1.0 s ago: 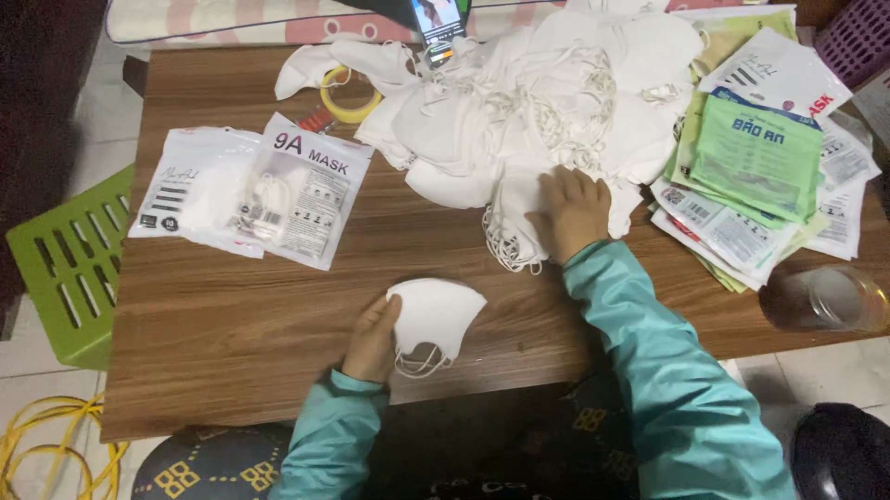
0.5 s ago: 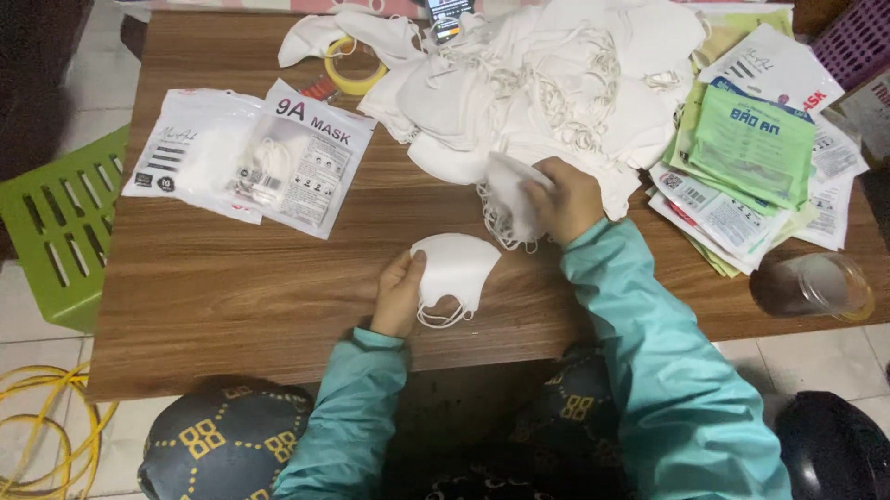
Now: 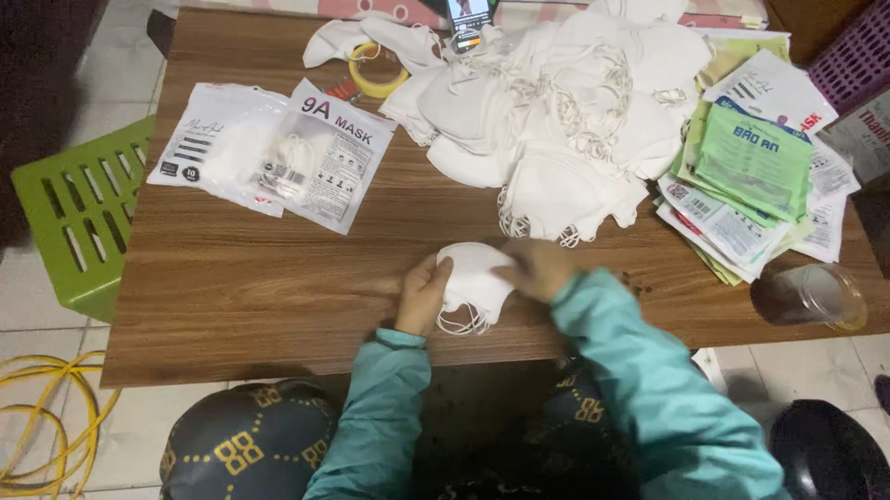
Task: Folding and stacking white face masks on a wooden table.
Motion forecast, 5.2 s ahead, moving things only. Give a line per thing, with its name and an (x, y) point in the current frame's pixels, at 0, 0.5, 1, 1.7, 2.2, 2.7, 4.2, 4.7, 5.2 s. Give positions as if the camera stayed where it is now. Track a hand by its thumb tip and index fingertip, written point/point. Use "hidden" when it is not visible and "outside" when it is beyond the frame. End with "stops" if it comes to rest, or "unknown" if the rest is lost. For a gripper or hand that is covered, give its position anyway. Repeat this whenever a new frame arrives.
stack of folded white face masks: (470, 285) (480, 275) (482, 270) (478, 269) (480, 270) (478, 268) stops
left hand: (449, 259)/(455, 252) (447, 255)/(453, 249) (449, 251)/(458, 247) (449, 250)/(455, 245) (448, 250)/(453, 246) (450, 247)/(457, 245) (434, 253)/(430, 234) (443, 261)/(455, 249) (446, 259)/(453, 250)
right hand: (496, 270)/(503, 254) (606, 285)/(610, 274) (635, 295)/(645, 270) (613, 279)/(615, 268) (514, 385)/(536, 386) (463, 470)/(460, 424) (507, 201)/(506, 173) (541, 195)/(553, 155) (540, 195)/(548, 162)

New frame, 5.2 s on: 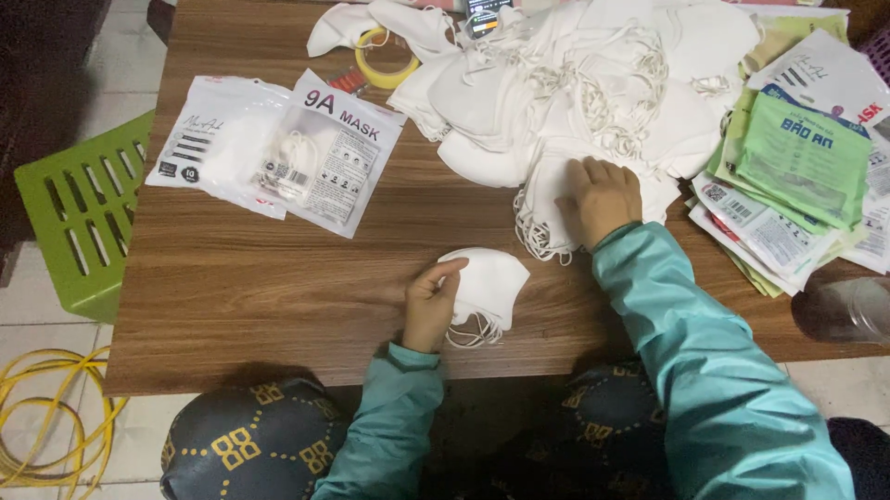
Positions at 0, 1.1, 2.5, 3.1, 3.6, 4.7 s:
stack of folded white face masks: (484, 283) (482, 283) (477, 284) (474, 280) (473, 290) (458, 273)
white face mask: hidden hidden (558, 200) (549, 207) (492, 283) hidden
left hand: (457, 272)/(465, 262) (458, 274)/(465, 261) (449, 265)/(455, 260) (436, 261)/(440, 251) (438, 261)/(452, 252) (415, 252)/(430, 248)
right hand: (562, 200)/(571, 163) (567, 196)/(569, 157) (554, 207)/(568, 167) (570, 187)/(566, 174) (491, 250)/(487, 240) (514, 304)/(503, 294)

